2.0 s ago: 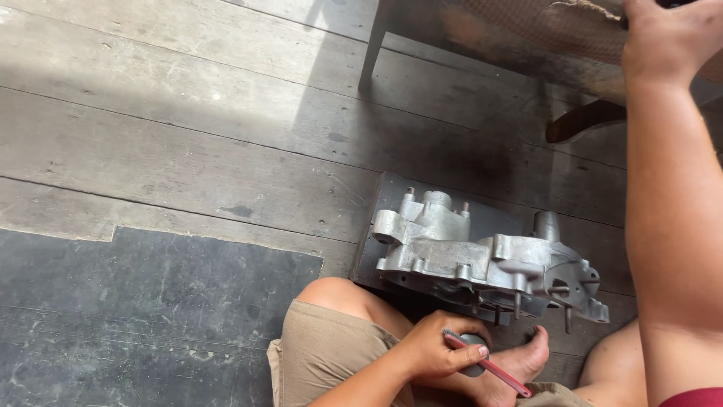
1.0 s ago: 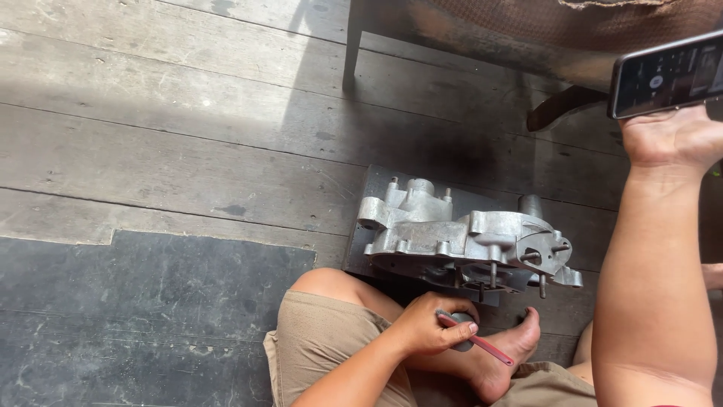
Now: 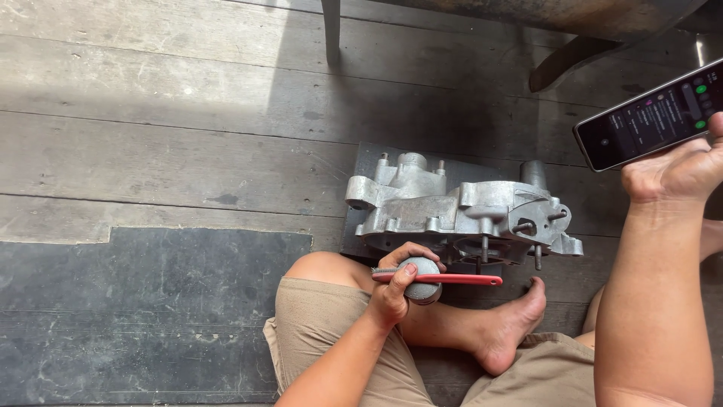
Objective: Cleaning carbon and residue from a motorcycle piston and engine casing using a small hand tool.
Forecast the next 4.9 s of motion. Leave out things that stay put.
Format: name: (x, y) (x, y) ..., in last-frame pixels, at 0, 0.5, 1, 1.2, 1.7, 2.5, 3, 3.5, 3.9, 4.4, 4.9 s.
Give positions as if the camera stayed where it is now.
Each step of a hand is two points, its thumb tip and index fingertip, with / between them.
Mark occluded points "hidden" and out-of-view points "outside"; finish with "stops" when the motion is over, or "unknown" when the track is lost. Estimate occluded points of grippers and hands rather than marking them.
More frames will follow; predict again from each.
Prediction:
black smartphone: (655, 116) (649, 120) (646, 120) (647, 120) (653, 118) (662, 93) (591, 117) (545, 118) (537, 121) (531, 122) (542, 105)
gray metal piston: (420, 280) (423, 282) (424, 282) (424, 282) (425, 282) (424, 282) (422, 279) (419, 296) (419, 304) (419, 300) (439, 287)
red-handled wire brush: (438, 278) (439, 280) (442, 280) (442, 280) (443, 279) (443, 279) (439, 281) (438, 300) (437, 310) (435, 306) (457, 291)
left hand: (413, 270)/(434, 259) (416, 271)/(436, 261) (417, 271)/(437, 262) (418, 272)/(438, 262) (419, 272)/(439, 262) (419, 271)/(439, 261) (416, 271)/(437, 265) (411, 288)/(422, 291) (410, 295)/(422, 287) (411, 291)/(424, 283) (438, 283)/(449, 276)
right hand: (721, 120)/(689, 92) (672, 124)/(677, 109) (690, 126)/(679, 100) (682, 127)/(680, 101) (713, 134)/(680, 103) (693, 116)/(665, 85) (595, 143)/(599, 129) (552, 140)/(552, 125) (541, 140)/(542, 125) (533, 135)/(528, 137) (616, 209)/(619, 190)

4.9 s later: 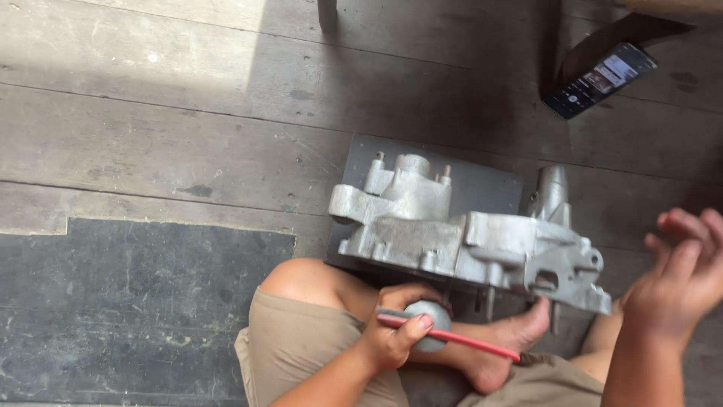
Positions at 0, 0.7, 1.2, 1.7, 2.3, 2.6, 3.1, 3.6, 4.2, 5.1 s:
gray metal piston: (427, 326) (459, 358) (463, 357) (465, 355) (469, 354) (472, 356) (467, 358) (452, 339) (456, 338) (459, 333)
red-handled wire brush: (448, 336) (492, 352) (485, 389) (494, 378) (514, 373) (495, 381) (491, 387) (504, 366) (471, 376) (512, 354)
left hand: (427, 325)/(443, 311) outside/(480, 333) (477, 396)/(481, 341) (477, 386)/(482, 339) (480, 384)/(489, 339) (482, 391)/(490, 341) (478, 402)/(481, 343) (459, 324)/(472, 303) (460, 318)/(481, 306) (459, 309)/(482, 302)
right hand: (683, 247)/(695, 221) (500, 366)/(499, 350) (498, 394)/(497, 384) (500, 393)/(504, 380) (506, 393)/(512, 385) (508, 397)/(508, 383) (507, 393)/(503, 384) (497, 377)/(496, 367) (492, 378)/(494, 368) (511, 374)/(505, 366)

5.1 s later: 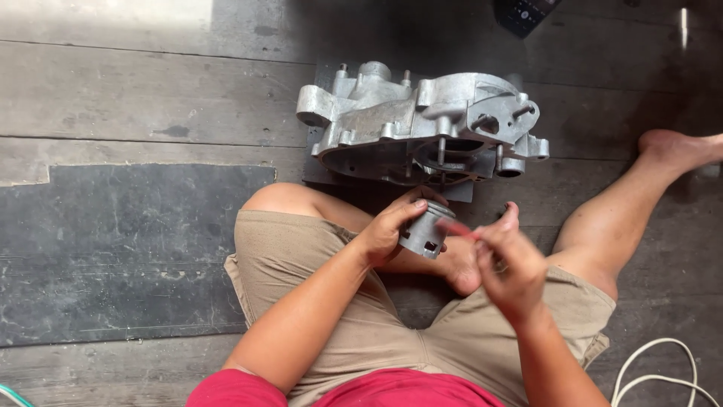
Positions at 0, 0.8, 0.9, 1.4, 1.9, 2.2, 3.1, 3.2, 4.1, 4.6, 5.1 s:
gray metal piston: (427, 230) (427, 225) (425, 225) (430, 225) (432, 225) (430, 226) (431, 229) (432, 229) (440, 244) stops
red-handled wire brush: (472, 234) (474, 238) (454, 257) (454, 259) (446, 260) (453, 258) (466, 246) (489, 228) (490, 243) (471, 248) (481, 250)
left hand: (423, 205)/(442, 201) (431, 206)/(441, 197) (427, 205)/(435, 198) (430, 209)/(443, 201) (430, 208)/(443, 203) (440, 216)/(449, 201) (429, 209)/(449, 198) (430, 211)/(450, 195) (441, 238)/(467, 207) (434, 235)/(462, 200) (435, 233)/(466, 201)
right hand: (474, 251)/(469, 245) (474, 250)/(472, 242) (470, 253)/(469, 246) (465, 255)/(462, 245) (459, 256)/(454, 248) (468, 256)/(467, 245) (472, 251)/(467, 240) (492, 237)/(484, 228) (487, 247)/(484, 241) (472, 249)/(468, 243) (481, 247)/(479, 242)

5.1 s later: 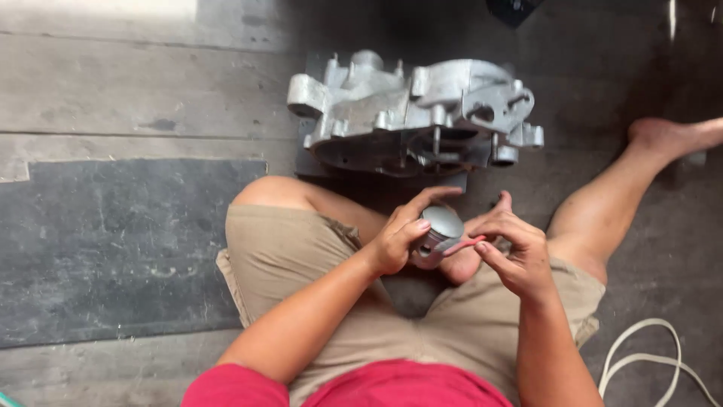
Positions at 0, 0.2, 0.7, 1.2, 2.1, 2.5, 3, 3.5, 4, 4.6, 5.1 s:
red-handled wire brush: (473, 241) (488, 227) (480, 233) (472, 243) (482, 238) (487, 235) (472, 238) (494, 220) (493, 217) (488, 219) (484, 217)
left hand: (429, 226)/(459, 192) (434, 230)/(458, 192) (434, 224)/(455, 185) (432, 236)/(458, 195) (449, 239)/(461, 187) (449, 246)/(459, 184) (437, 237)/(454, 182) (466, 253)/(462, 191) (454, 258)/(461, 204) (454, 262)/(460, 213) (447, 265)/(458, 218)
right hand: (474, 238)/(471, 233) (487, 234)/(483, 231) (480, 230)/(476, 230) (471, 244)/(468, 237) (474, 241)/(472, 235) (484, 235)/(482, 229) (468, 236)/(471, 231) (491, 227)/(493, 229) (489, 225)/(495, 226) (483, 227)/(492, 226) (479, 227)/(490, 228)

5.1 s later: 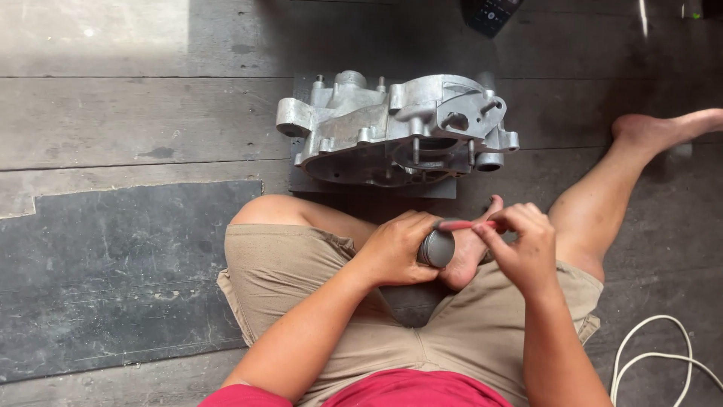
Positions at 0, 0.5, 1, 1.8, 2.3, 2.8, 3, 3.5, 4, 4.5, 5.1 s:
red-handled wire brush: (473, 224) (473, 231) (453, 265) (451, 268) (462, 259) (473, 236) (473, 232) (460, 252) (455, 262) (451, 269) (483, 231)
left hand: (439, 272)/(447, 226) (449, 276)/(446, 229) (448, 280)/(447, 235) (454, 291)/(455, 204) (451, 278)/(448, 240) (452, 293)/(451, 238) (452, 289)/(445, 230) (450, 282)/(448, 231) (444, 273)/(445, 232) stops
right hand: (469, 234)/(480, 234) (467, 237)/(478, 238) (457, 252)/(467, 250) (452, 261)/(465, 259) (459, 258)/(472, 258) (470, 245)/(480, 244) (471, 239)/(483, 243) (467, 246)/(474, 246) (467, 251)/(473, 248) (463, 255)/(472, 252) (480, 241)/(491, 242)

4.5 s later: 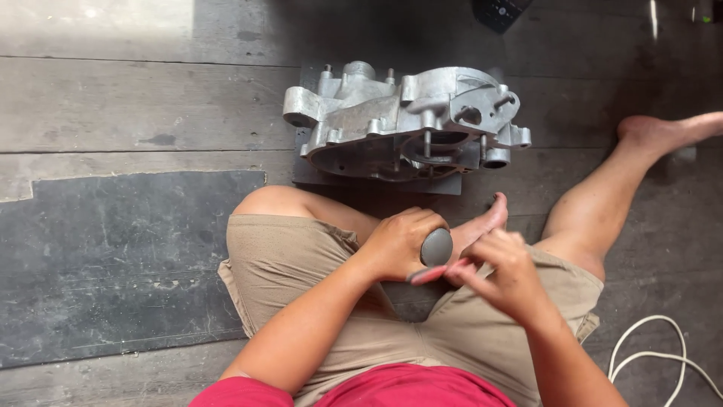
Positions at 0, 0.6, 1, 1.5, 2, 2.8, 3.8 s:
gray metal piston: (436, 248) (437, 246) (432, 239) (434, 242) (431, 238) (431, 235) (446, 264)
red-handled wire brush: (451, 268) (484, 230) (458, 263) (476, 252) (479, 229) (459, 261) (469, 274)
left hand: (446, 271)/(442, 234) (447, 271)/(444, 231) (448, 268)/(443, 226) (450, 270)/(446, 226) (448, 267)/(445, 227) (449, 265)/(444, 223) (457, 299)/(461, 253)
right hand: (463, 254)/(472, 252) (480, 241)/(491, 241) (462, 255)/(473, 256) (468, 251)/(479, 251) (473, 237)/(483, 237) (464, 251)/(474, 248) (461, 274)/(472, 275)

